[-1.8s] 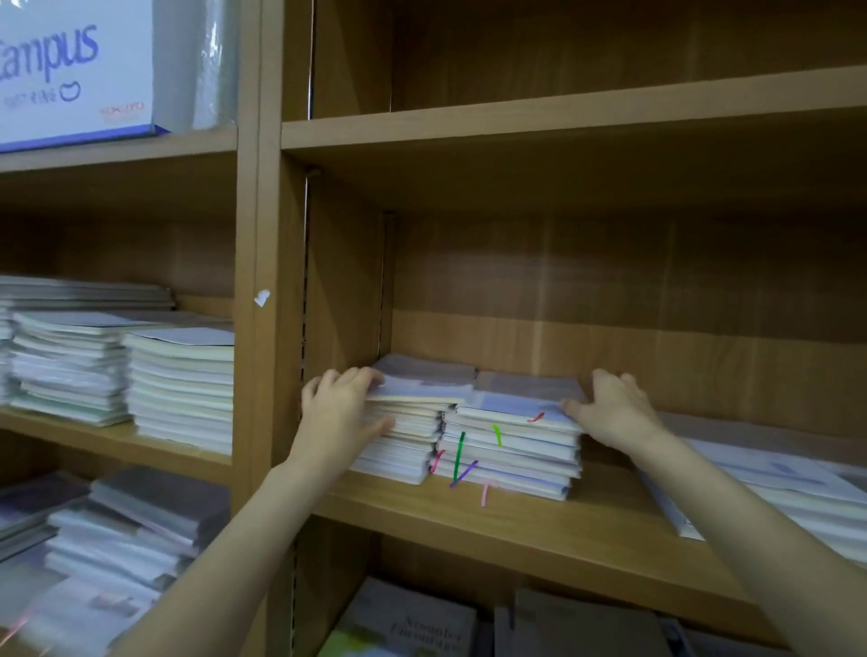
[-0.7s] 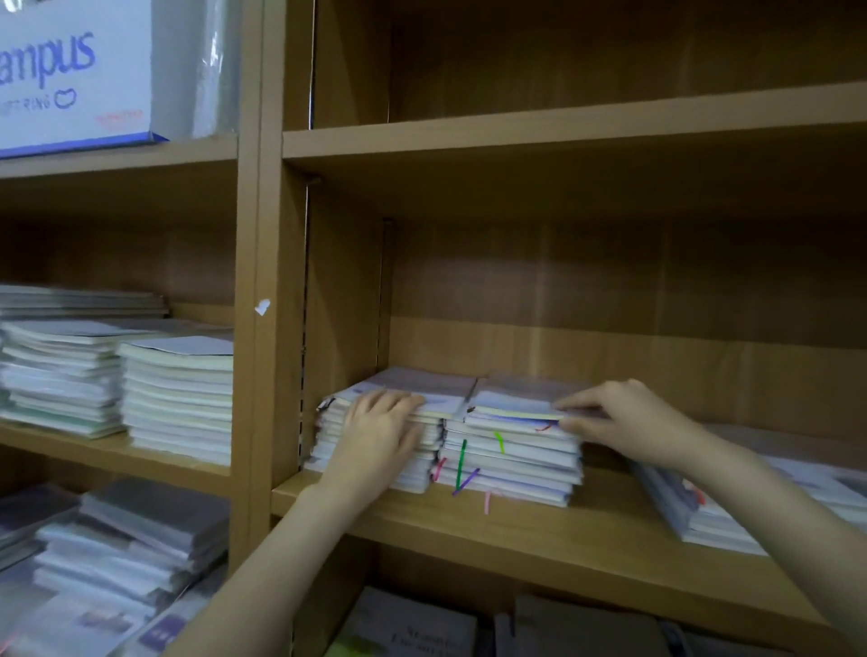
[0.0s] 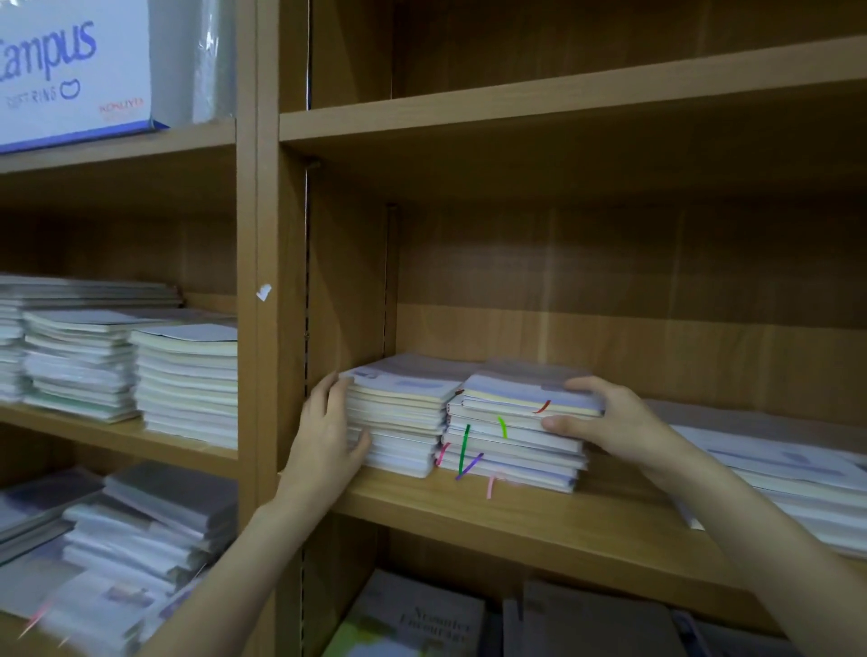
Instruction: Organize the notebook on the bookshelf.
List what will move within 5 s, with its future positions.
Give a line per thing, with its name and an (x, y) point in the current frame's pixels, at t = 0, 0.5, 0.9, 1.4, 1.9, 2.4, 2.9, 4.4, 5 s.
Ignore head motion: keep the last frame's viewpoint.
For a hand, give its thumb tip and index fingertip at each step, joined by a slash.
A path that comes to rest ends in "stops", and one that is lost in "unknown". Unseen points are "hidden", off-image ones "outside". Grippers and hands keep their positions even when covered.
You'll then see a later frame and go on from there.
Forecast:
blue notebook with red ribbon: (531, 383) (538, 383) (603, 389) outside (840, 351) outside outside outside outside
pale blue notebook with cream pages: (528, 400) (531, 401) (598, 407) outside outside outside outside outside hidden
left hand: (368, 428)/(349, 374) (466, 404)/(466, 364) (532, 406)/(530, 370) (844, 393)/outside (725, 332)/(734, 333) outside (818, 418)/(834, 412) outside (823, 455)/(822, 420)
right hand: (538, 422)/(557, 382) (550, 415)/(564, 393) (644, 397)/(649, 389) outside outside outside outside outside outside

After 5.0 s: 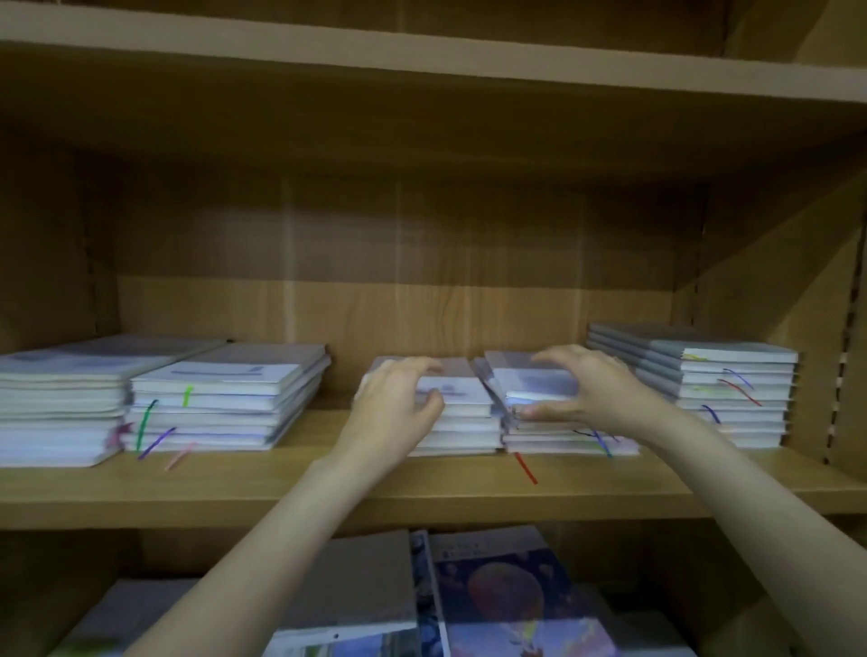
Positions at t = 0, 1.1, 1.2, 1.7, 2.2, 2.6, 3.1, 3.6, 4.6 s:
blue notebook with train picture: (102, 356) (102, 356) (111, 357) (204, 310) (232, 358) (291, 316) (349, 313) (463, 318) (547, 383)
pale notebook with white back cover: hidden hidden hidden outside outside outside outside (74, 240) (568, 364)
left hand: (437, 381)/(445, 354) outside outside (17, 397)/outside (51, 390)/(44, 347) (73, 379)/(78, 356) (5, 288)/(1, 304) (111, 249)/(116, 255) (482, 332)/(497, 351)
right hand: (512, 410)/(522, 357) (51, 400)/(110, 365) (52, 385)/(107, 365) (211, 288)/(218, 293) (246, 359)/(262, 328) (319, 341)/(325, 298) (373, 332)/(385, 299) (509, 332)/(514, 301) (592, 383)/(597, 363)

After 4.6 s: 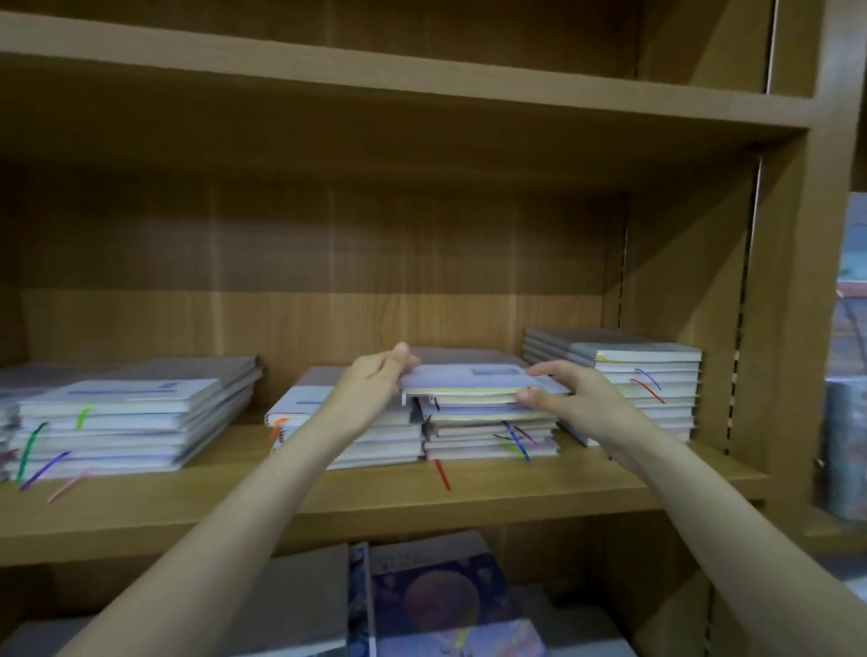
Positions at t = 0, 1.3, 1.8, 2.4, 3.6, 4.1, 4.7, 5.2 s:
white notebook with tree drawing: hidden hidden hidden outside outside outside outside (465, 342)
left hand: (403, 341)/(422, 359) outside outside outside outside outside outside (432, 378)/(430, 356)
right hand: (511, 388)/(519, 368) (104, 419)/(134, 376) (29, 430)/(80, 384) outside outside/(22, 305) outside (100, 382)/(125, 342) (514, 331)/(515, 325)

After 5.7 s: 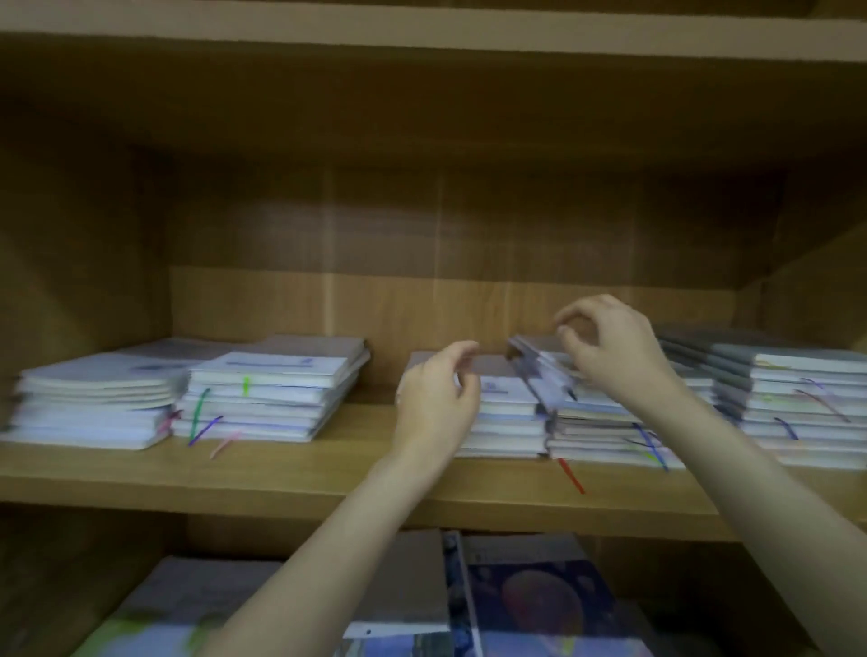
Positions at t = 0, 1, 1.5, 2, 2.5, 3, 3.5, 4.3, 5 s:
bundle of cream-edged notebooks: (115, 374) (114, 377) (121, 327) (95, 370) (88, 373) (102, 365) (139, 371) (171, 318) (215, 317)
left hand: (463, 369)/(477, 337) (48, 434)/(59, 385) (43, 441)/(71, 398) (33, 445)/(67, 413) (10, 440)/(41, 410) (12, 436)/(40, 399) (91, 411)/(94, 350) (119, 312)/(105, 292) (59, 311)/(123, 332)
right hand: (560, 324)/(549, 322) (99, 414)/(148, 362) (118, 327)/(167, 316) (83, 401)/(138, 356) (84, 427)/(123, 359) (122, 348)/(155, 346) (205, 368)/(224, 363) (165, 352)/(189, 278) (226, 293)/(211, 259)

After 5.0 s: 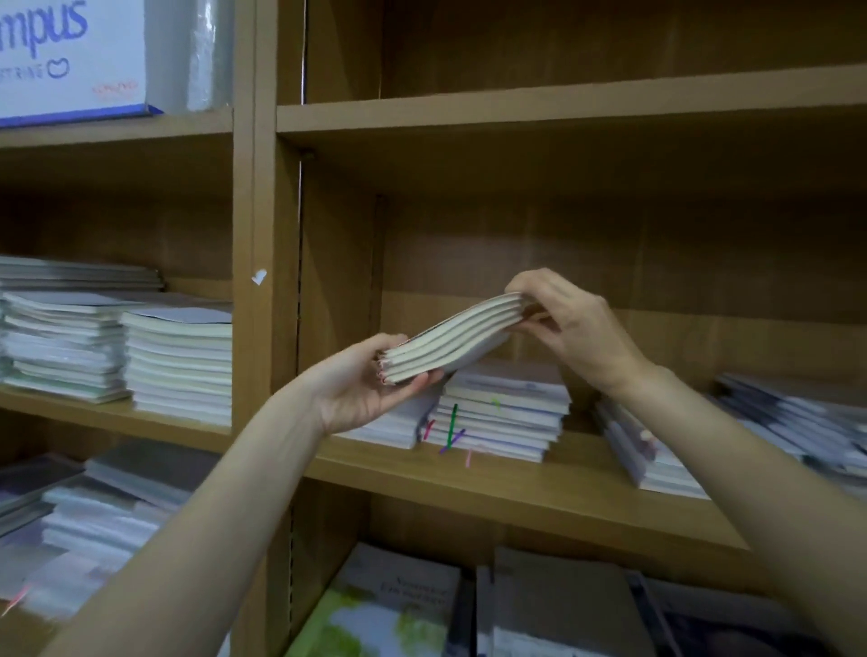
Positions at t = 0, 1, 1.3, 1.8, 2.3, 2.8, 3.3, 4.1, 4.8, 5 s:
bundle of cream-edged notebooks: (451, 339) outside outside outside stops
stack of thin white notebooks: (390, 425) (390, 425) (390, 425) (390, 425) (390, 425) (390, 425) (390, 425) (390, 425) (390, 425) (374, 404)
left hand: (406, 336)/(427, 352) (845, 372)/(835, 395) (846, 383)/(837, 410) (841, 483)/(812, 398) (676, 400)/(679, 379) (435, 432)/(421, 390) (449, 433)/(441, 398) (433, 427)/(444, 405) (328, 428)/(331, 428) (313, 427)/(320, 424)
right hand: (511, 325)/(504, 295) outside outside outside (766, 357)/(756, 338) (505, 414)/(523, 379) (519, 395)/(546, 378) (519, 440)/(540, 382) (353, 430)/(372, 399) (365, 414)/(389, 400)

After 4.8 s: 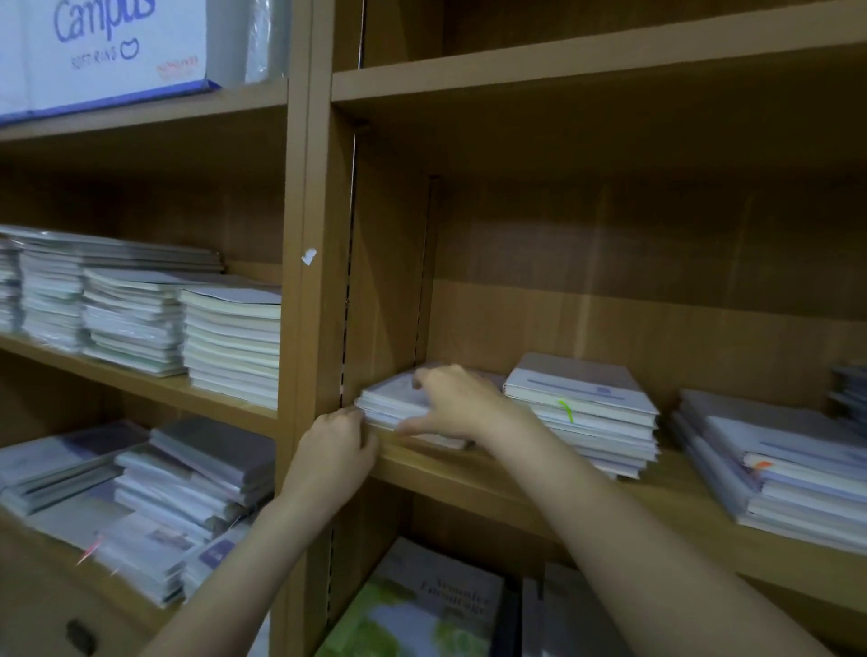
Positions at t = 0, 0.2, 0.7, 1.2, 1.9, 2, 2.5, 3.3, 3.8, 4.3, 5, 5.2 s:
notebook stack with green and purple ribbons: (583, 413) (583, 413) (583, 413) (583, 413) (576, 419) (569, 416) (554, 413) (554, 413) (554, 413) (554, 413) (567, 417) (566, 416)
stack of thin white notebooks: (413, 404) (419, 400) (425, 398) (440, 402) (424, 399) stops
notebook stack with orange ribbon: (786, 463) (786, 463) (786, 463) (786, 463) (786, 463) (786, 463) (811, 476) (831, 478) stops
left hand: (371, 422)/(373, 421) (356, 419)/(363, 416) (368, 417)/(370, 391) (395, 407)/(404, 389) (495, 423)/(488, 417) (486, 420)/(482, 414) (737, 476)/(709, 427) (761, 470)/(757, 408) outside outside (508, 456)/(472, 417) (507, 454)/(488, 413)
right hand: (397, 426)/(417, 394) (410, 410)/(436, 396) (414, 406)/(433, 390) (488, 420)/(486, 413) (599, 458)/(622, 387) (602, 456)/(618, 387) outside outside outside outside (588, 475)/(606, 380) (592, 459)/(607, 384)

